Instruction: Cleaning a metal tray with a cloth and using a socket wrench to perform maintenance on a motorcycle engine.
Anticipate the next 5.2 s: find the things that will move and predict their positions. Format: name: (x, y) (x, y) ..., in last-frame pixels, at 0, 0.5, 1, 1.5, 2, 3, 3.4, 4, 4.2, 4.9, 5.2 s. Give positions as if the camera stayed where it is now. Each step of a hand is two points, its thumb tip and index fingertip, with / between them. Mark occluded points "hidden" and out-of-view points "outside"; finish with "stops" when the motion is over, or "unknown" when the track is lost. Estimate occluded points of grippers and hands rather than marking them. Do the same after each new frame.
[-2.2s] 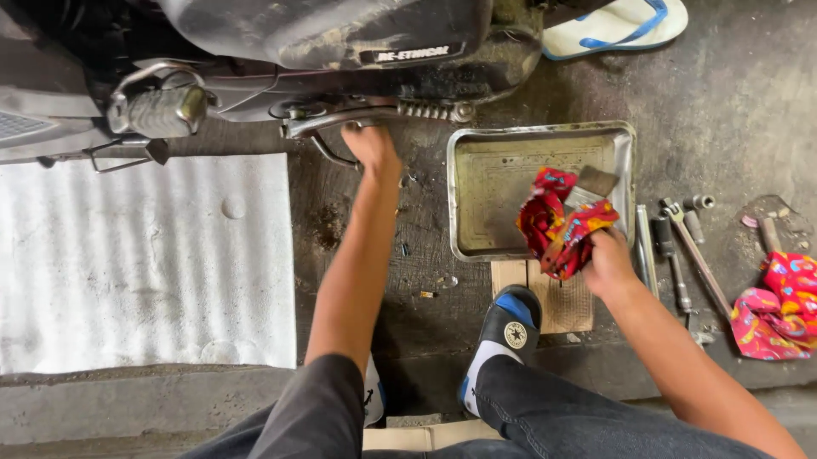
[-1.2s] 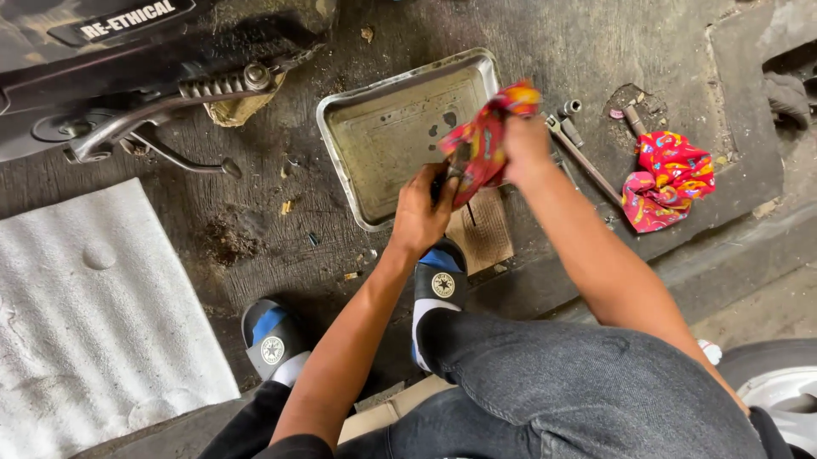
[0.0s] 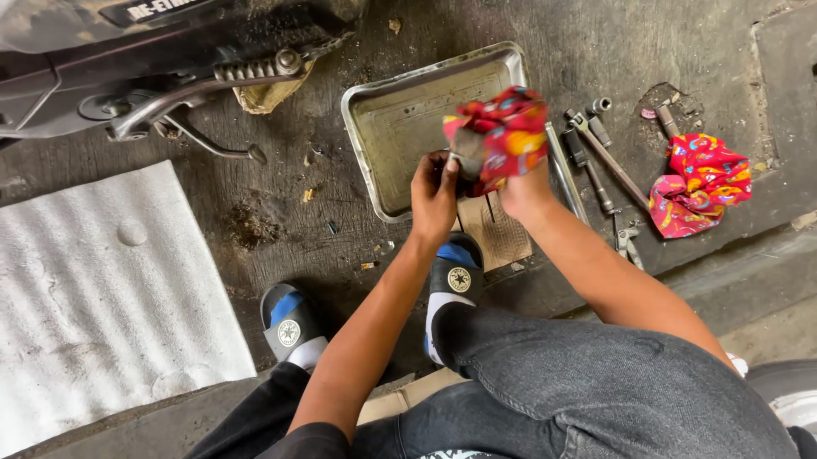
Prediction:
metal tray: (437, 130) (437, 130) (447, 125) (451, 107) (450, 105) (462, 92) (460, 82) (486, 41) (509, 46) stops
red patterned cloth: (500, 138) (526, 160) (545, 137) (571, 116) (554, 125) (478, 199) (484, 173) (508, 141) (515, 132) (497, 122) (533, 77)
paintbrush: (467, 149) (499, 119) (525, 98) (518, 77) stops
left hand: (457, 162)/(459, 160) (397, 168)/(383, 152) (382, 180)/(369, 167) (390, 161)/(373, 148) (392, 157)/(374, 148) (432, 150)/(451, 167) (395, 148)/(377, 138) (415, 110)/(403, 101) (442, 108)/(423, 84) (486, 135)/(486, 133) (477, 139)/(485, 129)
right hand: (462, 148)/(470, 138) (500, 154)/(511, 128) (522, 122)/(530, 107) (537, 111)/(536, 100) (543, 120)/(534, 111) (509, 160)/(494, 161) (524, 130)/(508, 133) (541, 106)/(528, 104) (535, 111)/(526, 106) (482, 160)/(475, 126) (509, 87)/(519, 50)

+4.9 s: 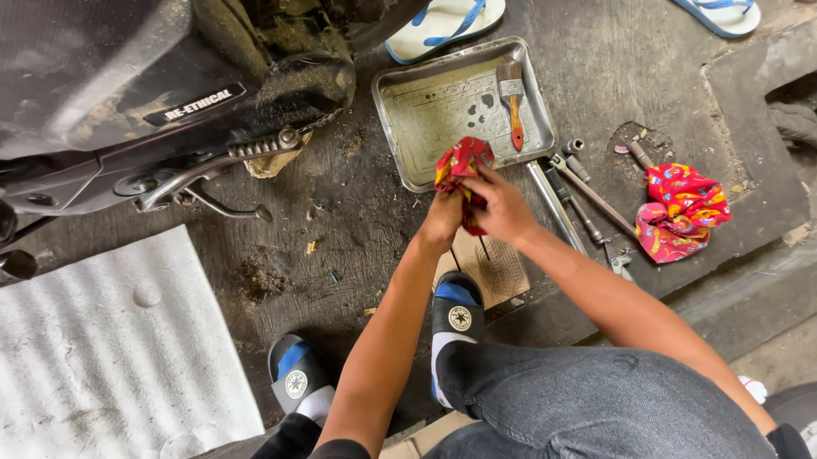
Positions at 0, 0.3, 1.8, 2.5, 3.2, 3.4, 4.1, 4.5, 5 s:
red patterned cloth: (465, 172) (491, 136) (481, 114) stops
long swivel-head socket wrench handle: (595, 198) (595, 198) (595, 198) (587, 204) (605, 213) (608, 193) (485, 223) (458, 244) (465, 257)
long metal socket: (586, 221) hidden (575, 226) (468, 231) (467, 228) (444, 207) (189, 272) (163, 296) (193, 297)
left hand: (467, 185)/(468, 183) (460, 189)/(466, 180) (479, 232)/(480, 225) (477, 227)/(477, 234) (479, 229)/(478, 229) (456, 207)/(455, 210) (256, 279)/(279, 249) (261, 290)/(246, 283) (177, 267)/(209, 279)
right hand: (466, 206)/(455, 178) (483, 144)/(488, 114) (576, 247)/(585, 240) (595, 221)/(605, 207) (600, 226)/(608, 216) (594, 210)/(607, 196) (467, 230)/(475, 217) (439, 248)/(463, 243) (450, 254)/(481, 261)

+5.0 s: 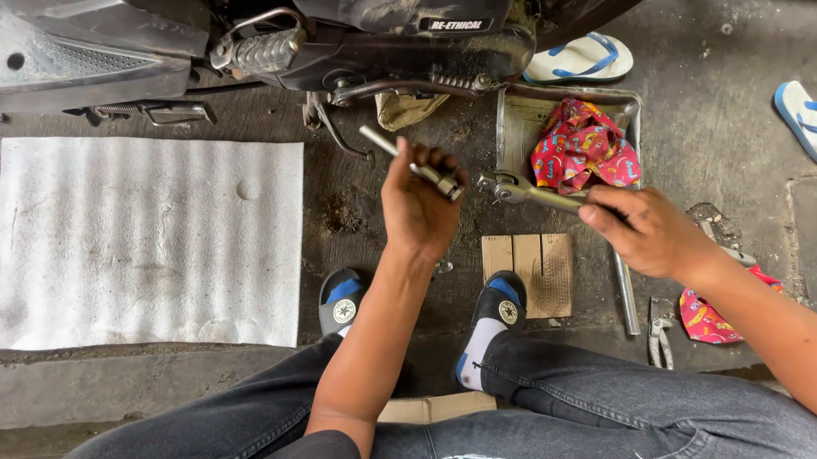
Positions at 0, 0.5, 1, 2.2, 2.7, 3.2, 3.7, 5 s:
long swivel-head socket wrench handle: (600, 214) (600, 218) (600, 225) (621, 231) (600, 233) (593, 243) (603, 250) (450, 207)
long metal socket: (411, 162) (411, 145) (406, 154) (412, 167) (413, 162) (402, 180) (422, 207) hidden
left hand: (397, 141)/(416, 159) (426, 146)/(432, 123) (422, 149)/(421, 139) (444, 161)/(441, 159) (447, 158)/(447, 155) (342, 159)/(383, 142) (344, 166)/(362, 183) (329, 77)/(374, 81)
right hand: (585, 211)/(596, 231) (583, 212)/(595, 235) (578, 214)/(588, 237) (577, 221)/(592, 236) (571, 222)/(582, 245) (555, 240)/(563, 261) (552, 248)/(561, 260) (505, 305)/(503, 293)

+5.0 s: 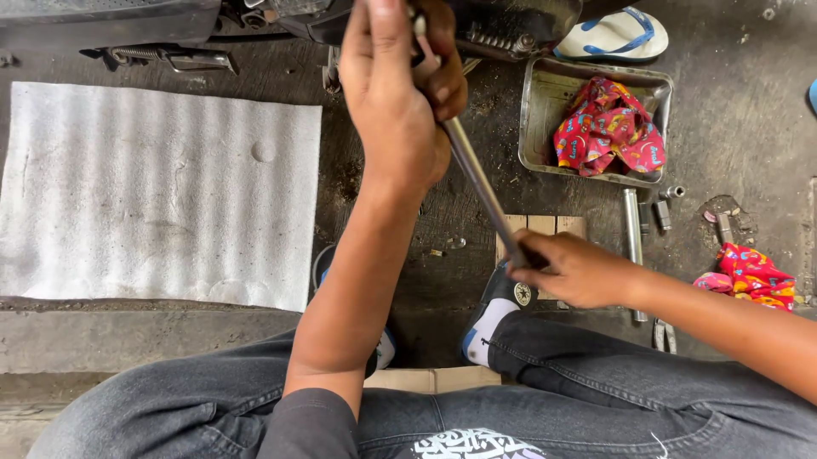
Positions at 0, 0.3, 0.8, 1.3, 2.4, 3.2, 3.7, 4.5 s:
long swivel-head socket wrench handle: (475, 172) (471, 210) (457, 223) (475, 188) (440, 209) (433, 220) (436, 205) (426, 193)
long metal socket: hidden (442, 18) (431, 16) (415, 17) outside (420, 1) outside (423, 32)
left hand: (391, 1)/(434, 14) (459, 85)/(478, 89) (440, 65)/(460, 93) (417, 59)/(433, 89) (432, 16)/(444, 35) (438, 47)/(440, 71) (451, 84)/(423, 81) (440, 72)/(424, 66)
right hand: (516, 277)/(514, 267) (474, 304)/(479, 296) (458, 321)/(461, 312) (510, 245)/(519, 246) (447, 303)/(435, 293) (434, 152)/(410, 155) (431, 168)/(429, 164) (422, 179)/(419, 167)

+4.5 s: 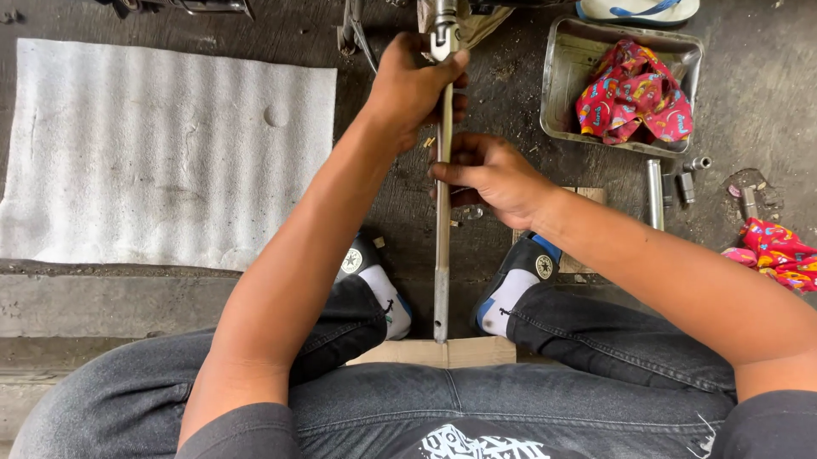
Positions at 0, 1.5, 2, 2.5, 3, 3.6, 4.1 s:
long metal socket: (446, 9) (447, 3) outside outside outside outside outside
left hand: (463, 56)/(443, 47) (478, 93)/(438, 61) (458, 81)/(459, 77) (468, 78)/(466, 78) (476, 84)/(438, 71) (474, 84)/(445, 75) (465, 65)/(451, 61)
right hand: (439, 174)/(436, 161) (437, 178)/(433, 161) (468, 158)/(451, 136) (458, 156)/(445, 141) (435, 173)/(434, 148) (456, 147)/(434, 140) (448, 148)/(436, 131)

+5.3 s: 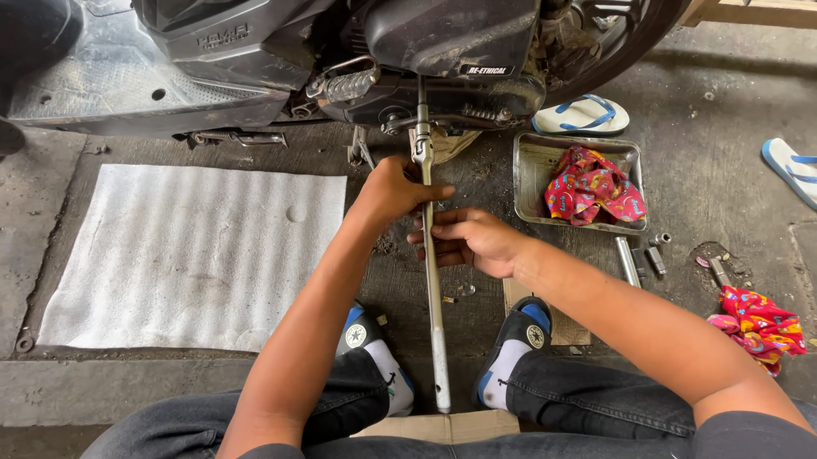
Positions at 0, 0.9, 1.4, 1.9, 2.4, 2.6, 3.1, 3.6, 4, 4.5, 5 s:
left hand: (449, 194)/(424, 185) (415, 148)/(425, 161) (430, 175)/(424, 171) (436, 165)/(420, 160) (443, 182)/(423, 170) (433, 171)/(420, 157) (449, 187)/(426, 170) (453, 195)/(433, 192) (432, 181)/(438, 179) (446, 201)/(427, 189) (444, 199)/(430, 185)
right hand: (430, 229)/(418, 225) (416, 257)/(407, 254) (410, 262)/(409, 248) (418, 259)/(417, 247) (420, 256)/(423, 256) (432, 267)/(415, 260) (429, 264)/(424, 260) (423, 272)/(431, 253) (429, 268)/(418, 263) (420, 265)/(422, 262) (423, 274)/(423, 257)

